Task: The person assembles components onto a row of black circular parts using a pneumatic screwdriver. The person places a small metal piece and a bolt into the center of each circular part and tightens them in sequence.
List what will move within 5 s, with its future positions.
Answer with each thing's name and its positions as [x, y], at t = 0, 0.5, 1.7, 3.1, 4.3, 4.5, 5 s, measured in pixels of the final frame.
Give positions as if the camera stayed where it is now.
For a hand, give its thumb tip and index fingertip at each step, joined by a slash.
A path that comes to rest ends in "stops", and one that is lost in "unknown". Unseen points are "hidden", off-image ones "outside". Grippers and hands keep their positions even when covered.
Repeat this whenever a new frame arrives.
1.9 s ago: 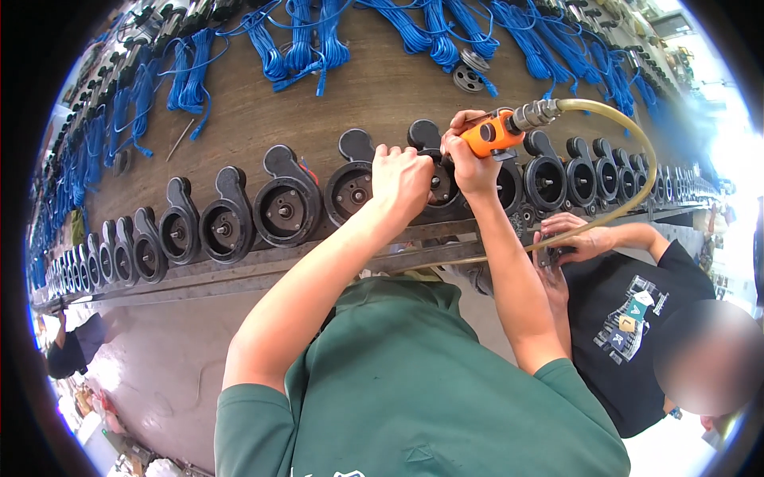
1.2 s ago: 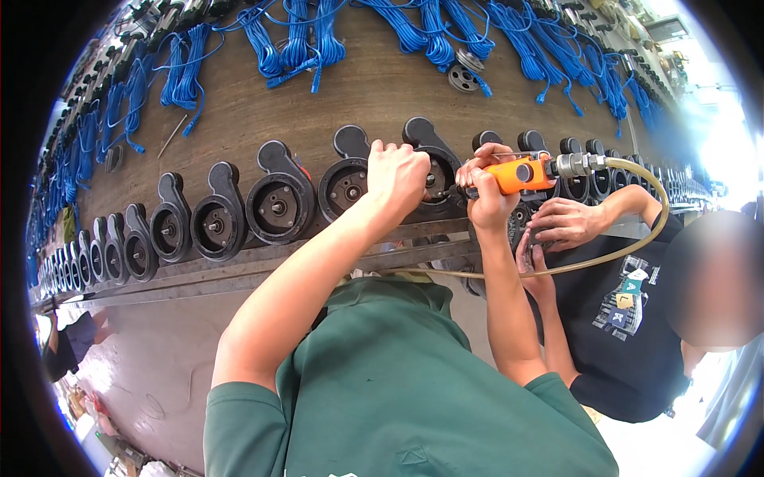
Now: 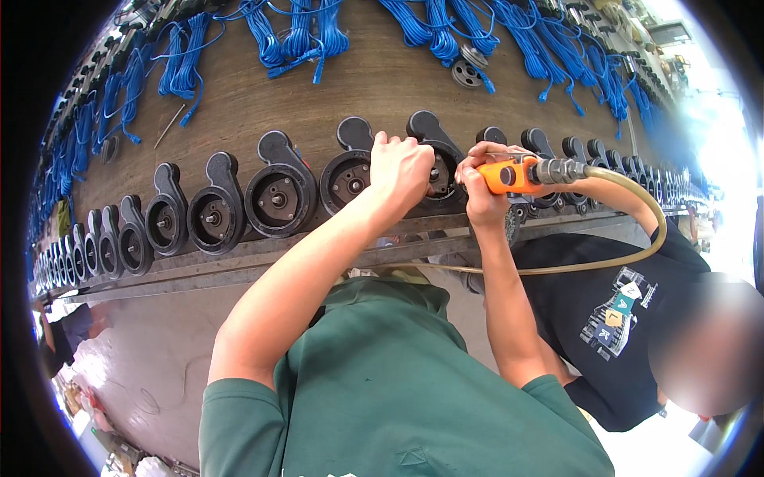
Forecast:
orange pneumatic screwdriver: [507, 176] [513, 163] [552, 183] [540, 242] [515, 194] [505, 192] [493, 177]
left hand: [427, 189]/[413, 171] [422, 179]/[411, 162] [433, 144]/[431, 142] [425, 199]/[430, 200] [431, 204]/[436, 187] [427, 207]/[427, 187] [416, 178]/[397, 186]
right hand: [464, 167]/[474, 152] [476, 153]/[484, 134] [522, 167]/[532, 152] [511, 224]/[522, 205] [483, 180]/[494, 163] [470, 180]/[476, 163] [453, 171]/[458, 152]

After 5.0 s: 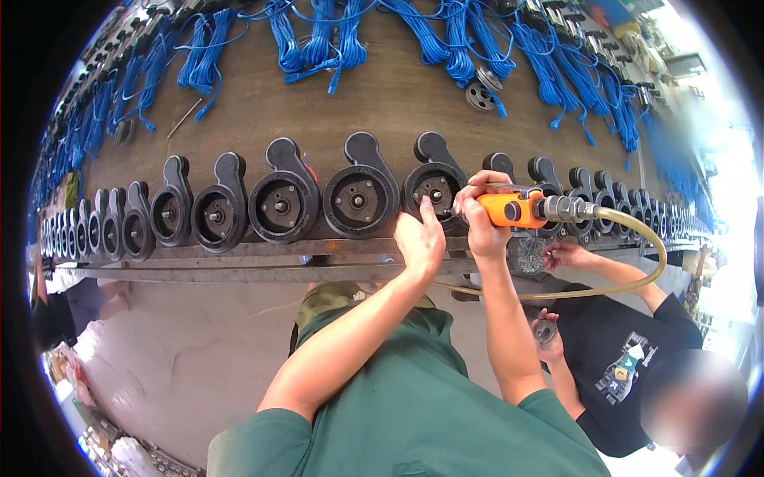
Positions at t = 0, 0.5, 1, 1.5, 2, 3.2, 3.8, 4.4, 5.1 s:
orange pneumatic screwdriver: [510, 210] [505, 196] [505, 200] [499, 165] [490, 163] [482, 155] [478, 162] [538, 149] [527, 151]
left hand: [428, 201]/[408, 206] [423, 204]/[395, 202] [423, 206]/[393, 202] [426, 203]/[406, 202] [429, 202]/[412, 204] [435, 203]/[416, 202] [440, 199]/[413, 200] [430, 189]/[428, 202] [433, 190]/[427, 202]
right hand: [466, 199]/[474, 177] [460, 199]/[463, 178] [460, 207]/[461, 184] [449, 169]/[447, 146] [441, 169]/[442, 149] [434, 175]/[429, 152] [427, 185]/[428, 164] [491, 148]/[490, 124] [477, 153]/[484, 137]

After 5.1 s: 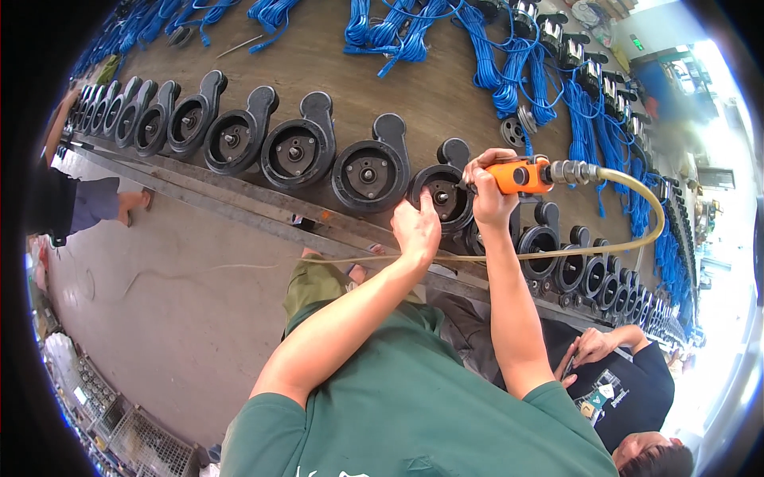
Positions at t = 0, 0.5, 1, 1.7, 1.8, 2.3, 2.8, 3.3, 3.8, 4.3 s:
orange pneumatic screwdriver: [516, 178] [519, 222] [507, 232] [577, 289] [576, 293] [568, 289] [554, 279] [547, 257] [559, 243] [560, 237]
left hand: [426, 189]/[417, 200] [427, 189]/[419, 193] [432, 198]/[422, 201] [479, 228]/[482, 211] [479, 232]/[485, 211] [481, 233]/[494, 215] [469, 240]/[492, 216] [468, 240]/[472, 218] stops
right hand: [475, 167]/[485, 156] [479, 206]/[487, 185] [466, 213]/[476, 204] [556, 259]/[568, 246] [556, 264]/[566, 251] [550, 262]/[560, 253] [533, 252]/[540, 246] [524, 234]/[534, 226] [538, 220]/[549, 213] [537, 217]/[546, 209]

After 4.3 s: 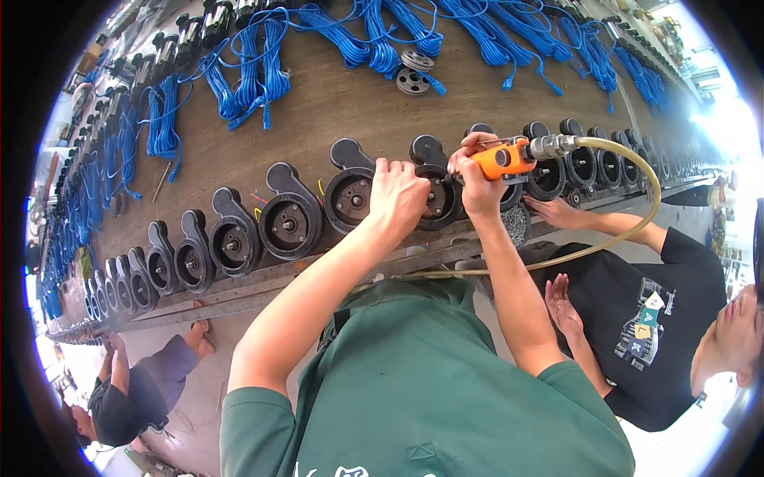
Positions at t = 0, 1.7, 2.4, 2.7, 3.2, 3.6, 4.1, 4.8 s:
orange pneumatic screwdriver: [500, 160] [504, 173] [512, 178] [497, 189] [481, 229] [510, 205] [504, 184] [492, 176]
left hand: [422, 212]/[412, 193] [420, 221]/[409, 201] [421, 222]/[409, 204] [420, 223]/[410, 205] [419, 222]/[413, 209] [419, 223]/[412, 209] [421, 220]/[413, 205] [418, 210]/[413, 201]
right hand: [461, 157]/[466, 142] [463, 166]/[469, 150] [471, 170]/[479, 152] [458, 175]/[466, 160] [445, 207]/[451, 194] [472, 189]/[482, 171] [464, 174]/[471, 157] [447, 171]/[456, 153]

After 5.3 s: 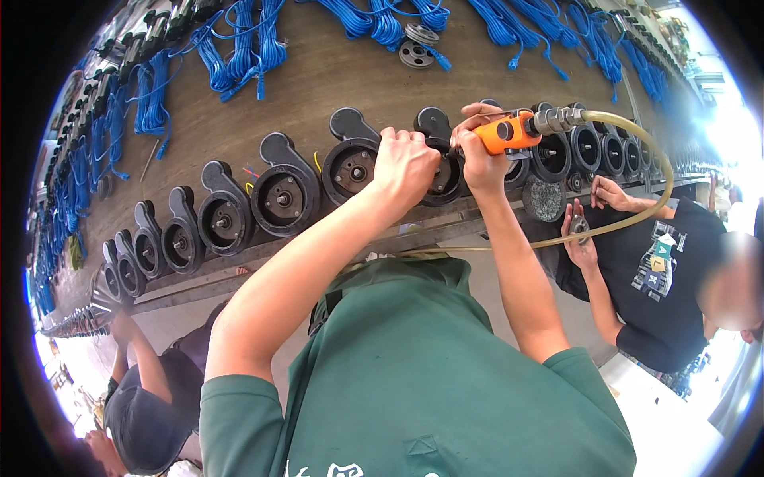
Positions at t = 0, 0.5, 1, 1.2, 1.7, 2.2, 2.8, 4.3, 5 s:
orange pneumatic screwdriver: [503, 135] [503, 140] [520, 169] [518, 169] [513, 168] [508, 184] [488, 154] [506, 134] [500, 131]
left hand: [425, 181]/[416, 165] [427, 187]/[415, 168] [429, 184]/[417, 167] [427, 182]/[419, 168] [427, 182]/[419, 169] [434, 189]/[433, 166] [423, 184]/[421, 199] stops
right hand: [461, 128]/[469, 115] [460, 133]/[467, 113] [478, 162]/[481, 143] [477, 162]/[480, 143] [469, 165]/[474, 148] [463, 177]/[472, 157] [443, 153]/[445, 132] [465, 133]/[465, 112] [458, 133]/[458, 114]

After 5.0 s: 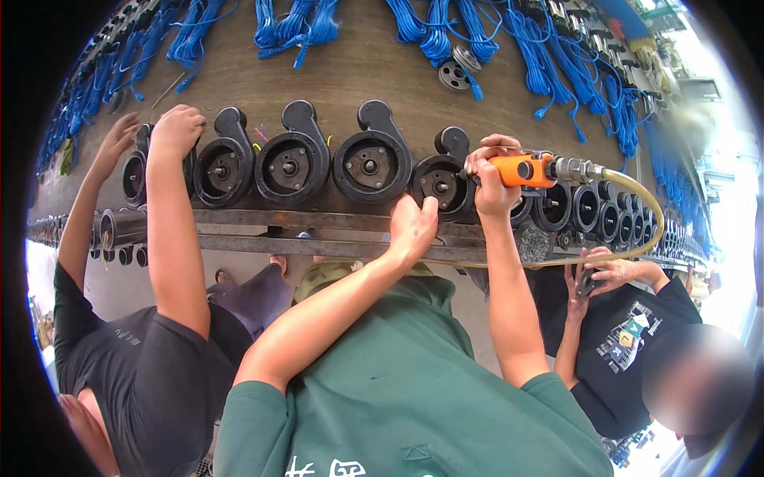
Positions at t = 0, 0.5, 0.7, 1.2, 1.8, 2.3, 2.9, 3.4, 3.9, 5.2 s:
orange pneumatic screwdriver: [521, 171] [525, 170] [527, 203] [519, 203] [563, 214] [580, 218] [560, 196] [569, 183] [566, 181] [555, 171]
left hand: [430, 199]/[421, 209] [430, 198]/[422, 210] [429, 197]/[420, 210] [428, 195]/[419, 210] [440, 207]/[425, 219] [490, 191]/[496, 165] [481, 196]/[478, 177] [482, 202]/[479, 185] [480, 201]/[478, 185] [484, 202]/[484, 189]
right hand: [480, 160]/[486, 141] [484, 160]/[490, 139] [486, 191]/[492, 170] [476, 191]/[484, 174] [531, 192]/[535, 179] [563, 198]/[568, 186] [534, 183]/[541, 172] [544, 170]/[550, 158] [538, 169]/[546, 159] [526, 169]/[534, 157]

